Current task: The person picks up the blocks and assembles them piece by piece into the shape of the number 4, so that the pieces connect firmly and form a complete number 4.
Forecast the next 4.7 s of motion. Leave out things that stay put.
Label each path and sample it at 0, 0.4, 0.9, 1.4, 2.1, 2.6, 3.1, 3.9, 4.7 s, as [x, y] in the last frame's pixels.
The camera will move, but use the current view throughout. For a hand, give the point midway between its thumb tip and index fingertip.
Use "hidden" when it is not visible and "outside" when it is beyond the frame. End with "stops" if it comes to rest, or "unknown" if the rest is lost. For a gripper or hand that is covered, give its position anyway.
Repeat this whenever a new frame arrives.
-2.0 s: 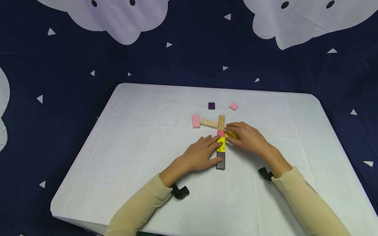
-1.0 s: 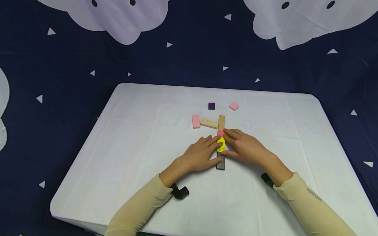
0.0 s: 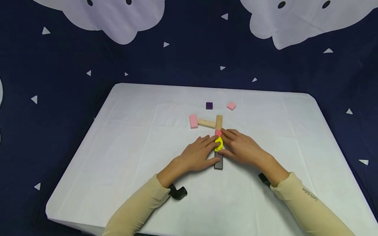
left hand: [221, 151] [220, 151] [219, 150] [215, 136] [209, 121] [206, 110] [207, 108] [201, 111] [193, 121]

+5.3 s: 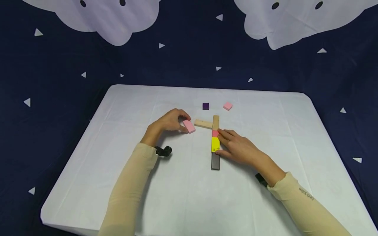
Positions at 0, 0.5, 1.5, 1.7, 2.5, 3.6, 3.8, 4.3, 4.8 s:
pink rectangular block: [189, 126] [190, 130] [198, 132] [201, 131] [204, 133] stops
left hand: [189, 126] [188, 129] [195, 132] [197, 132] [200, 134] [202, 134] [202, 129] [203, 116] [208, 112]

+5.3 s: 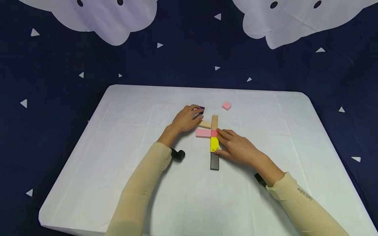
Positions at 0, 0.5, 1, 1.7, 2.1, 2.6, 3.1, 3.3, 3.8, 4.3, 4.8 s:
dark purple square block: [201, 110] [199, 111] [196, 112] [192, 114] [190, 118] [187, 122] [189, 132] [189, 132] stops
left hand: [203, 113] [201, 110] [198, 111] [193, 113] [192, 117] [189, 122] [190, 131] [190, 132] stops

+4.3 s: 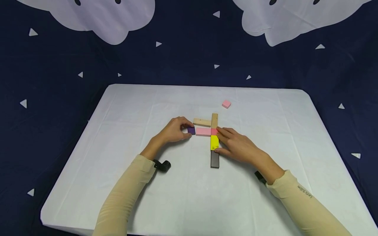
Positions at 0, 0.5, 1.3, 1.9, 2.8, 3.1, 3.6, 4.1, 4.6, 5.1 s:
left hand: [192, 131] [192, 132] [194, 131] [194, 131] [194, 131] [194, 130] [198, 120] [197, 120] [196, 120] [194, 121]

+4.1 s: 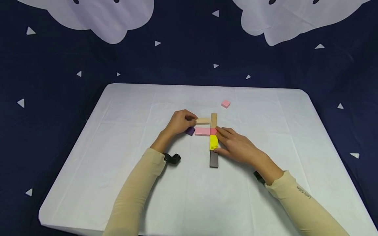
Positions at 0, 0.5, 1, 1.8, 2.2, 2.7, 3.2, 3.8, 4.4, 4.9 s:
left hand: [197, 120] [195, 120] [193, 121] [197, 118] [196, 119] [196, 120] [194, 124] [193, 126] [191, 132] [191, 131]

